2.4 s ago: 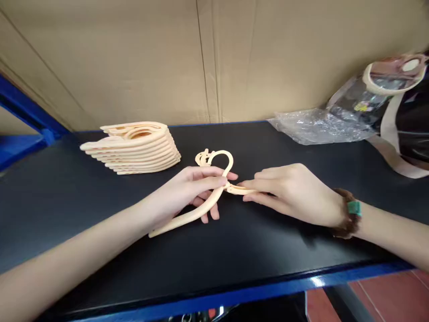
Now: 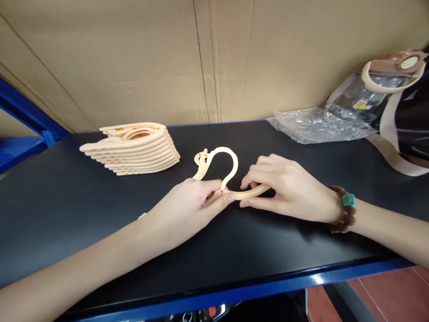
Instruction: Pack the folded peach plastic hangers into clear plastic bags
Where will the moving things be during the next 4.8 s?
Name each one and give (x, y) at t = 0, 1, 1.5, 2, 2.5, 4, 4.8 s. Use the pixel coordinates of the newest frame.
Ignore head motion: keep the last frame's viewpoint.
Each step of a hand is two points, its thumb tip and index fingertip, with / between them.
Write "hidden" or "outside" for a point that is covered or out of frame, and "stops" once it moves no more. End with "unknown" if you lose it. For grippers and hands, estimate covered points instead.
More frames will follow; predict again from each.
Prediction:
peach folding plastic hanger: (225, 191) (226, 204) (251, 206) (261, 195) (263, 184) (259, 181) (252, 167)
small peach hanger clip: (202, 168) (202, 168) (202, 168) (202, 168) (202, 168) (192, 158) (212, 179)
left hand: (237, 196)/(219, 212) (234, 213)/(205, 224) (239, 229)/(223, 226) (238, 221)/(243, 216) (226, 203)/(244, 198) (178, 169)/(204, 150) (210, 184)/(205, 187)
right hand: (241, 202)/(247, 193) (244, 186)/(235, 172) (240, 190)/(245, 191) (250, 177)/(244, 184) (261, 168)/(253, 178) (253, 168)/(256, 174) (246, 186)/(247, 189)

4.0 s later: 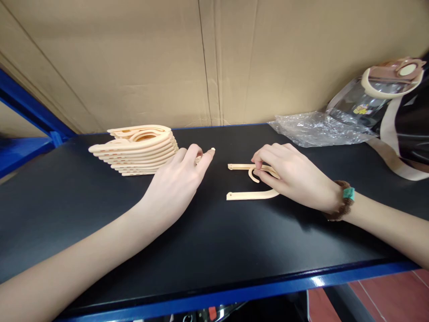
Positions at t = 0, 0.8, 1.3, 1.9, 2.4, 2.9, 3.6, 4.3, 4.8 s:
peach folding plastic hanger: (263, 181) (257, 167) (256, 164) (257, 162) (257, 164) (258, 165) (257, 171) (253, 173) (254, 174)
small peach hanger clip: (200, 158) (218, 178) (219, 186) (220, 189) (223, 189) (224, 190) (223, 193) stops
left hand: (186, 168)/(210, 151) (216, 183)/(211, 186) (217, 190)/(206, 205) (234, 196)/(208, 204) (230, 196)/(208, 199) (232, 195)/(208, 197) (234, 196)/(210, 197) (231, 197)/(209, 197) (231, 202)/(211, 198)
right hand: (257, 168)/(260, 174) (250, 185)/(251, 188) (250, 186)/(250, 189) (248, 190)/(251, 193) (248, 193)/(251, 195) (248, 194)/(251, 196) (248, 195)/(254, 198) stops

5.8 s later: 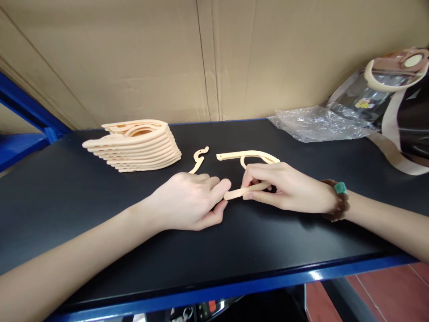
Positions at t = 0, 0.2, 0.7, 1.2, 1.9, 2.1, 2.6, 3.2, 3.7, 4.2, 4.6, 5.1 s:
peach folding plastic hanger: (252, 167) (252, 170) (253, 168) (251, 170) (252, 169) (252, 168) (255, 175) (257, 178) (245, 193) (219, 191) stops
small peach hanger clip: (219, 182) (218, 176) (218, 164) (234, 173) (232, 174) (232, 174) (231, 175) (229, 173) (223, 165) (222, 163) (221, 162) (219, 160)
small peach hanger clip: (198, 160) (198, 160) (198, 160) (198, 160) (198, 160) (198, 160) (198, 160) (198, 160) (198, 160) (198, 160) (202, 153) (230, 154)
left hand: (221, 197)/(213, 201) (213, 204)/(214, 208) (220, 189)/(230, 188) (237, 205)/(226, 199) (217, 188)/(237, 181) (218, 183)/(238, 177) (212, 180)/(238, 174) (226, 188)/(233, 183) (227, 182)/(224, 173) (212, 168)/(220, 160) (193, 166)/(196, 156) (207, 167)/(222, 167)
right hand: (246, 196)/(250, 196) (245, 199)/(249, 193) (246, 193)/(244, 167) (250, 170)/(245, 162) (257, 164)/(244, 166) (254, 172)/(240, 176) (253, 171)/(241, 175) (263, 160)/(244, 160) (260, 180)/(239, 183) (251, 194)/(234, 195) (250, 194)/(234, 192) (242, 193)/(227, 188)

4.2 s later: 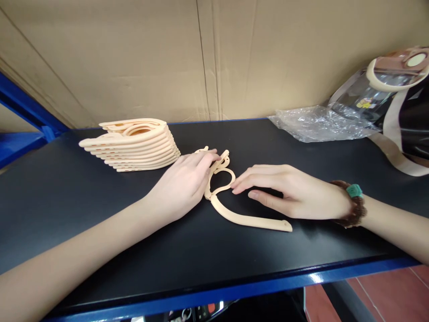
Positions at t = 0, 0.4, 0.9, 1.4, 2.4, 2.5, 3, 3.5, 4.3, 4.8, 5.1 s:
peach folding plastic hanger: (218, 192) (215, 194) (215, 194) (218, 201) (206, 183) (204, 183) (200, 176) stops
small peach hanger clip: (222, 163) (220, 162) (218, 160) (215, 158) (213, 160) (213, 162) (208, 158) (209, 160) (208, 164) (206, 158) (203, 158)
small peach hanger clip: (201, 150) (201, 153) (229, 153) (251, 165) (265, 170) (263, 171) (248, 176) (246, 180) stops
left hand: (211, 169)/(219, 160) (192, 166)/(195, 156) (206, 167)/(221, 167) (237, 203)/(242, 199) (234, 204)/(233, 200) (229, 204)/(229, 205) (234, 192)/(211, 196) (234, 192)/(238, 176) (233, 191)/(235, 185) (234, 192)/(241, 178) (233, 192)/(239, 183)
right hand: (251, 196)/(234, 197) (250, 196)/(233, 194) (242, 195)/(226, 189) (257, 147)/(257, 168) (252, 157)/(258, 170) (251, 161)/(255, 174) (249, 181)/(242, 189) (247, 183)/(247, 192) (248, 186)/(246, 193) (247, 183)/(255, 196) (247, 184)/(255, 198)

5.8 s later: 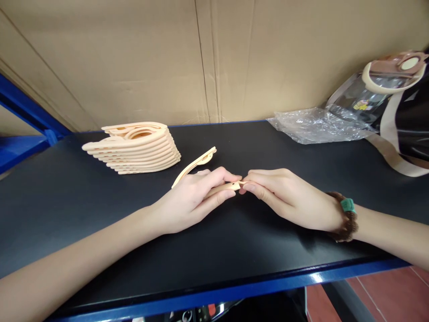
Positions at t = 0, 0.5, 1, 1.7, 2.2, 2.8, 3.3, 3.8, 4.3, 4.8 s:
peach folding plastic hanger: (198, 179) (198, 181) (198, 182) (201, 183) (197, 184) (207, 179) (211, 176) (210, 176) (213, 184) (217, 190)
small peach hanger clip: (204, 159) (208, 163) (210, 165) (213, 168) (205, 161) (194, 151) (188, 154) (188, 155) (187, 153) (202, 151)
small peach hanger clip: (245, 183) (247, 191) (246, 193) (246, 198) (253, 197) (243, 188) (247, 203) (247, 206) (237, 201) (242, 197)
left hand: (233, 192)/(240, 185) (234, 197)/(240, 195) (236, 200)/(237, 197) (235, 201)/(236, 200) (232, 205)/(230, 202) (237, 215)/(238, 211) (246, 217)/(245, 211) (246, 218)/(248, 205) (241, 222)/(230, 164) (238, 215)/(229, 161)
right hand: (247, 186)/(249, 199) (246, 198)/(252, 202) (245, 200)/(255, 200) (243, 204)/(257, 205) (249, 200)/(254, 205) (245, 191)/(238, 179) (244, 206)/(241, 202) (245, 206)/(247, 206) (242, 213)/(244, 205) (251, 208)/(244, 201)

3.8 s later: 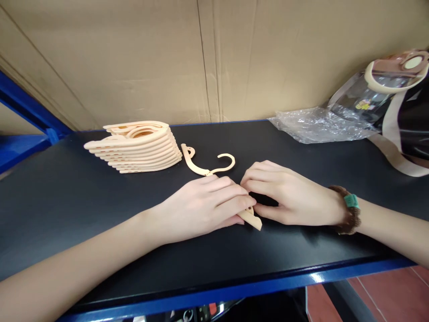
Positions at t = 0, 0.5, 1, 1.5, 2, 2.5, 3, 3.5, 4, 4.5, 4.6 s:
peach folding plastic hanger: (212, 174) (215, 183) (219, 188) (224, 183) (232, 188) (235, 187) (251, 192) (245, 188) (241, 181) (238, 183) (238, 183)
small peach hanger clip: (190, 153) (189, 151) (204, 150) (213, 157) (222, 163) (230, 170) (234, 177) (227, 190) (226, 187) (221, 188) (220, 189)
small peach hanger clip: (249, 205) (239, 200) (244, 196) (252, 178) (252, 176) (248, 173) (248, 171) (229, 176) (226, 175) (223, 176) (223, 177)
left hand: (248, 216)/(250, 204) (244, 220)/(232, 163) (240, 213)/(230, 160) (235, 200)/(224, 160) (234, 209)/(246, 168) (215, 176)/(238, 163) (227, 188)/(240, 163) (237, 204)/(237, 160) (238, 201)/(233, 162) (238, 202)/(237, 170) (239, 202)/(239, 170)
right hand: (247, 205)/(249, 205) (245, 212)/(246, 204) (253, 206)/(246, 200) (265, 180)/(253, 178) (264, 172)/(252, 171) (262, 171)/(246, 164) (259, 169)/(247, 160) (246, 195)/(232, 171) (247, 198)/(235, 161) (242, 203)/(233, 166) (244, 199)/(234, 165)

